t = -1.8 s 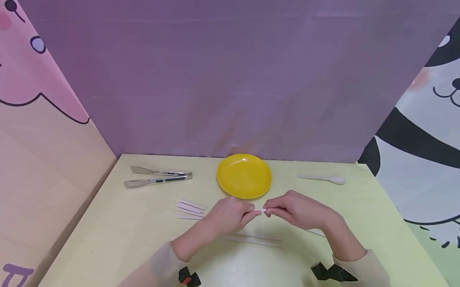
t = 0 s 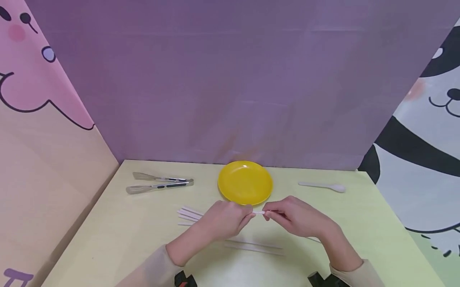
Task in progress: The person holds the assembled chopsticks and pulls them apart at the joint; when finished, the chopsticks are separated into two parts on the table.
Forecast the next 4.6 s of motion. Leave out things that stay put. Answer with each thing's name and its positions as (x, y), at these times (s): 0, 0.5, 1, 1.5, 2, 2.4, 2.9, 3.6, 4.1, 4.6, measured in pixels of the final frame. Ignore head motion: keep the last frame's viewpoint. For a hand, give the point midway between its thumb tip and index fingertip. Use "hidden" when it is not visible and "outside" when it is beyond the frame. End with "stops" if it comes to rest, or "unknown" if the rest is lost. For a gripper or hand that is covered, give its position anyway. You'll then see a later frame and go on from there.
white chopstick handle half: (256, 213) (257, 212) (258, 215) (257, 213) (259, 217) (259, 219) (253, 218) (207, 207) (195, 227) (192, 226)
white chopstick tip half: (263, 213) (261, 214) (262, 216) (262, 215) (264, 218) (264, 220) (260, 219) (298, 191) (315, 227) (312, 244)
left hand: (256, 216) (258, 216) (259, 217) (260, 216) (261, 219) (259, 220) (255, 222) (212, 214) (205, 226) (206, 224)
right hand: (275, 217) (274, 217) (276, 218) (277, 218) (279, 220) (279, 221) (275, 221) (307, 198) (321, 227) (320, 240)

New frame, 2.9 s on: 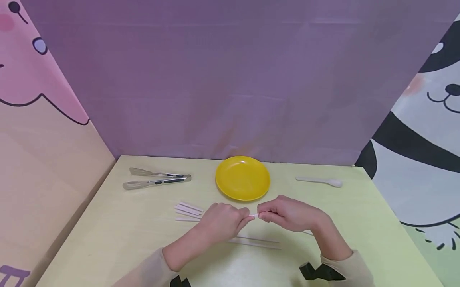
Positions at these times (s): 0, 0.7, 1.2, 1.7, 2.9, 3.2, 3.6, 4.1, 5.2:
white chopstick handle half: (252, 215) (206, 203) (193, 223) (190, 223) (186, 221) stops
white chopstick tip half: (258, 215) (296, 187) (312, 222) (308, 238) (320, 240) stops
white chopstick handle half: (241, 238) (241, 238) (241, 238) (241, 238) (242, 234) (246, 225) (251, 212) (252, 212) (255, 210)
white chopstick tip half: (265, 241) (265, 241) (265, 241) (265, 241) (252, 237) (254, 225) (257, 212) (258, 213) (261, 210)
left hand: (253, 217) (209, 210) (203, 222) (203, 220) (247, 230) (250, 224) (253, 215) (253, 214) (255, 211)
right hand: (273, 217) (304, 194) (318, 222) (317, 235) (263, 233) (264, 226) (269, 217) (271, 217) (271, 213)

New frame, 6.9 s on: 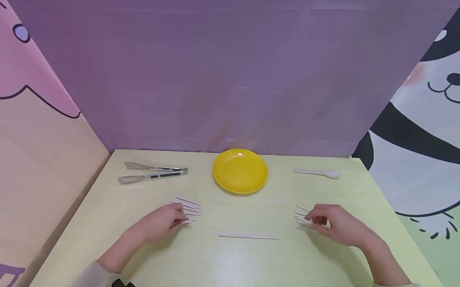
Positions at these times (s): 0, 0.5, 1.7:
white chopstick tip half: (305, 221) (301, 231) (312, 229)

